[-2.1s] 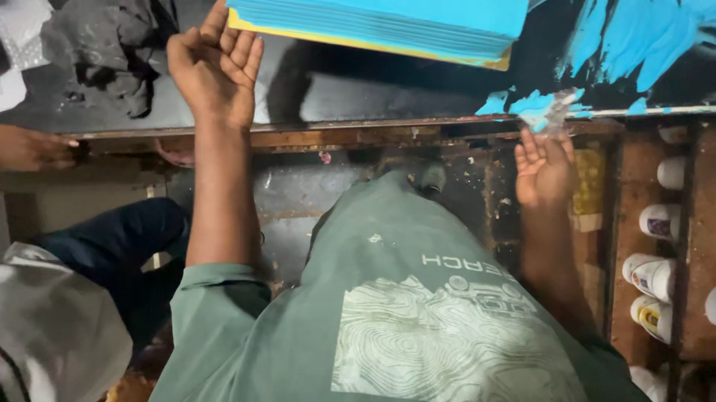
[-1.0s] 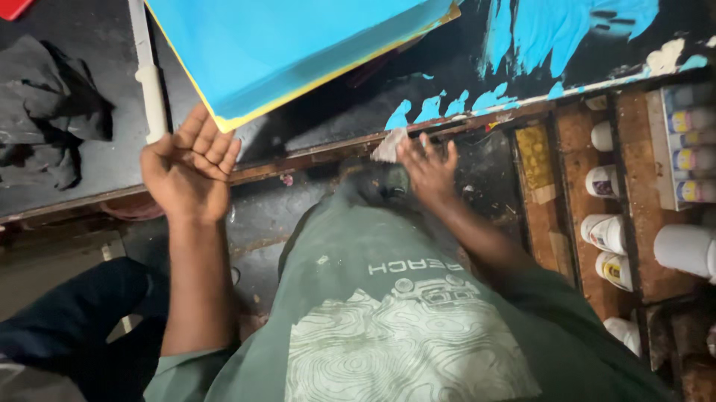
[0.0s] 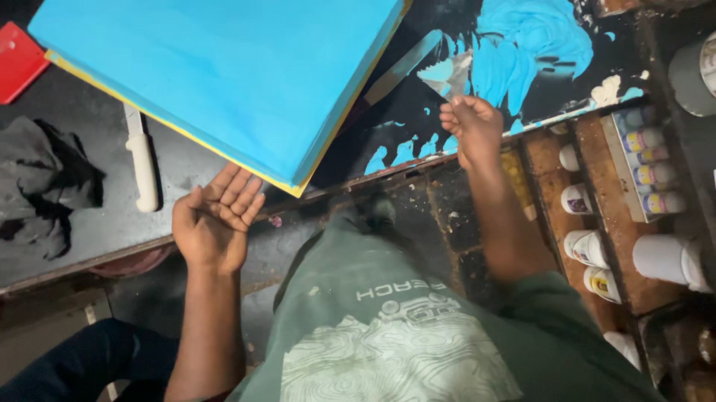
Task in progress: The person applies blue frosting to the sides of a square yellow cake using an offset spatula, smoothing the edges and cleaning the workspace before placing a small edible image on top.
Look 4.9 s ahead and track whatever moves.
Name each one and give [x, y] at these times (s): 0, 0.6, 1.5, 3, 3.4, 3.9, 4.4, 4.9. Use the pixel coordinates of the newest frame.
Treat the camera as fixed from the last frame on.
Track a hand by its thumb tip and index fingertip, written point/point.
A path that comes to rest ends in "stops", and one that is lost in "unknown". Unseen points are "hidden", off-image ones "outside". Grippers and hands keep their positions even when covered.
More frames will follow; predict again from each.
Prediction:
blue frosted square cake on yellow board: [229, 67] [233, 52] [229, 54] [231, 81] [225, 96] [220, 111] [226, 117] [229, 105]
triangular metal icing scraper: [450, 76] [432, 11] [412, 13] [364, 71] [346, 102] [320, 151] [308, 197] [423, 183]
left hand: [194, 186]/[238, 164] [193, 186]/[236, 162] [195, 183]/[238, 160] [197, 190]/[240, 164] [197, 193]/[241, 165] [198, 196]/[240, 166] [202, 194]/[244, 164] [215, 193]/[258, 166]
right hand: [457, 99]/[454, 100] [444, 38]/[444, 29] [411, 39]/[412, 29] [363, 106]/[365, 94] [350, 140]/[351, 126] [330, 189]/[329, 172] [323, 227]/[323, 209] [443, 187]/[439, 186]

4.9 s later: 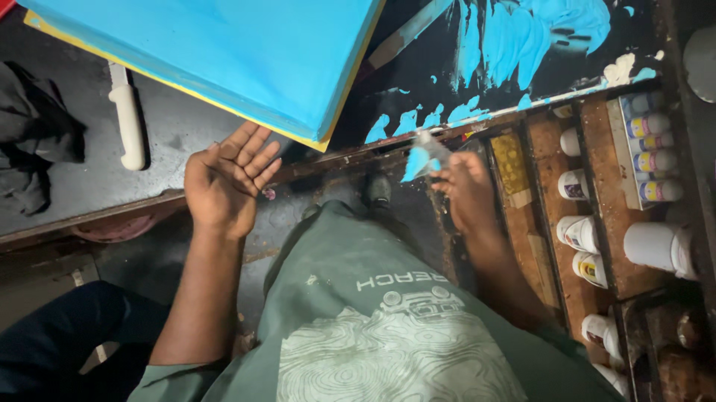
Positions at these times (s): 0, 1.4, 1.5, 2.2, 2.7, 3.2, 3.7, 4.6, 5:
blue frosted square cake on yellow board: [229, 50] [236, 44] [227, 42] [221, 21] [221, 22] [214, 22] [217, 24] [217, 37] [218, 45]
triangular metal icing scraper: [425, 155] [406, 107] [443, 62] outside outside outside outside [379, 21] [361, 52]
left hand: [211, 145]/[256, 122] [119, 142]/[209, 120] [128, 141]/[217, 120] [141, 142]/[228, 126] [141, 144]/[229, 127] [141, 141]/[227, 125] [145, 138]/[228, 122] [152, 138]/[236, 122] [154, 140]/[237, 123]
right hand: [445, 161]/[441, 160] [427, 130]/[423, 123] [453, 92]/[454, 93] [474, 28]/[473, 23] [450, 0]/outside [422, 5]/outside [402, 16]/[407, 5] [376, 61]/[380, 50] [361, 91]/[364, 77]

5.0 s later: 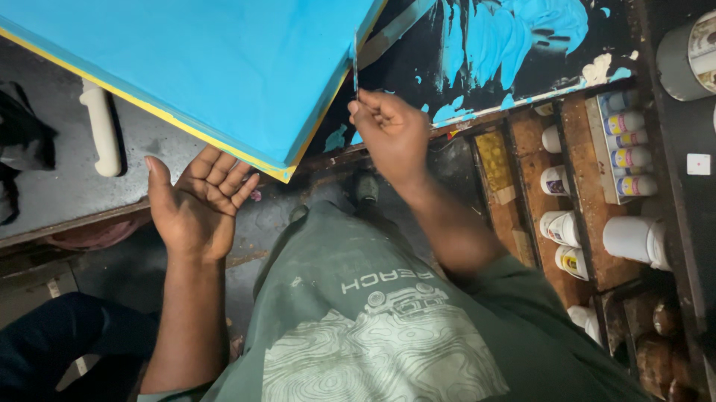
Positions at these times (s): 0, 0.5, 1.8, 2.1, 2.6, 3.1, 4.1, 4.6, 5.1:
blue frosted square cake on yellow board: [207, 61] [204, 68] [228, 54] [220, 67] [234, 91] [226, 20] [198, 2] stops
triangular metal icing scraper: [355, 67] [331, 115] [506, 150] [466, 119] [450, 128] [552, 75] [445, 15] outside outside
left hand: [142, 163]/[228, 140] [148, 163]/[231, 137] [121, 176]/[208, 143] [119, 194]/[183, 149] [178, 212]/[206, 176] [117, 181]/[172, 143] [97, 158]/[184, 146] [95, 159]/[186, 146] [101, 162]/[191, 150]
right hand: [355, 107]/[358, 92] [337, 154]/[338, 136] [507, 164]/[505, 156] [487, 139]/[487, 119] [465, 145]/[459, 129] [553, 99]/[553, 97] [457, 56]/[456, 51] [428, 29]/[429, 21] [416, 35]/[417, 25]

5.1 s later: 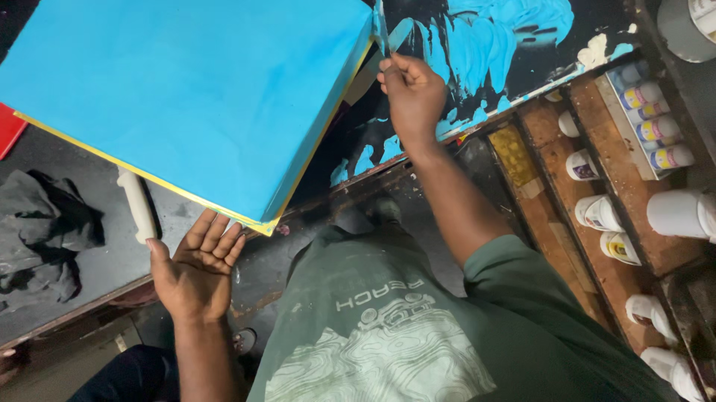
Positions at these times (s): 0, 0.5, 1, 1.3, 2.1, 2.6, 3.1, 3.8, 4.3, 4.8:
blue frosted square cake on yellow board: [196, 92] [196, 93] [196, 94] [193, 100] [196, 106] [196, 111] [200, 124] [193, 150] [201, 152] [213, 110]
triangular metal icing scraper: [380, 29] [372, 44] [368, 53] [361, 61] [343, 84] [335, 101] [321, 142] [302, 197] [300, 281] [512, 145]
left hand: [145, 242]/[215, 213] [149, 241]/[218, 212] [147, 241]/[216, 212] [146, 241]/[216, 212] [146, 241]/[218, 210] [147, 242]/[219, 211] [150, 247]/[221, 214] [154, 258]/[224, 220] [154, 256]/[228, 215] [137, 255]/[208, 221]
right hand: [390, 65]/[390, 55] [370, 76]/[370, 67] [364, 85]/[366, 74] [359, 93]/[361, 82] [344, 118]/[347, 104] [337, 138]/[339, 124] [331, 178]/[329, 163] [318, 231]/[317, 216] [336, 270]/[332, 261] [524, 162]/[523, 157]

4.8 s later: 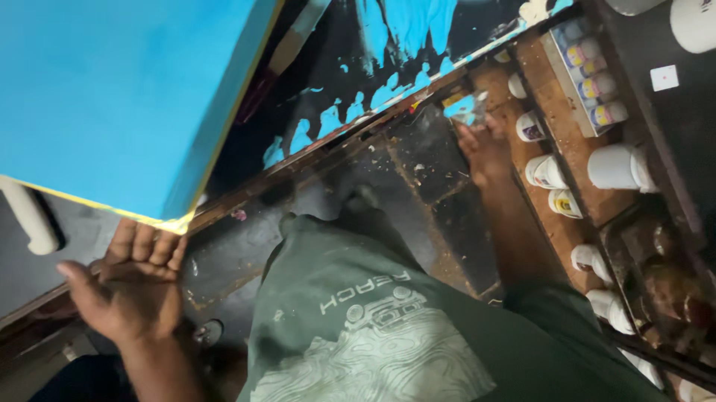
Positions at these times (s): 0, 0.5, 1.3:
blue frosted square cake on yellow board: [123, 100] [126, 103] [150, 102]
triangular metal icing scraper: [465, 108] [477, 65] [431, 93]
left hand: [58, 273]/[141, 225] [71, 292]/[103, 266] [142, 265]/[149, 243]
right hand: [479, 124]/[477, 119] [488, 82]/[490, 77] [450, 98]/[439, 90]

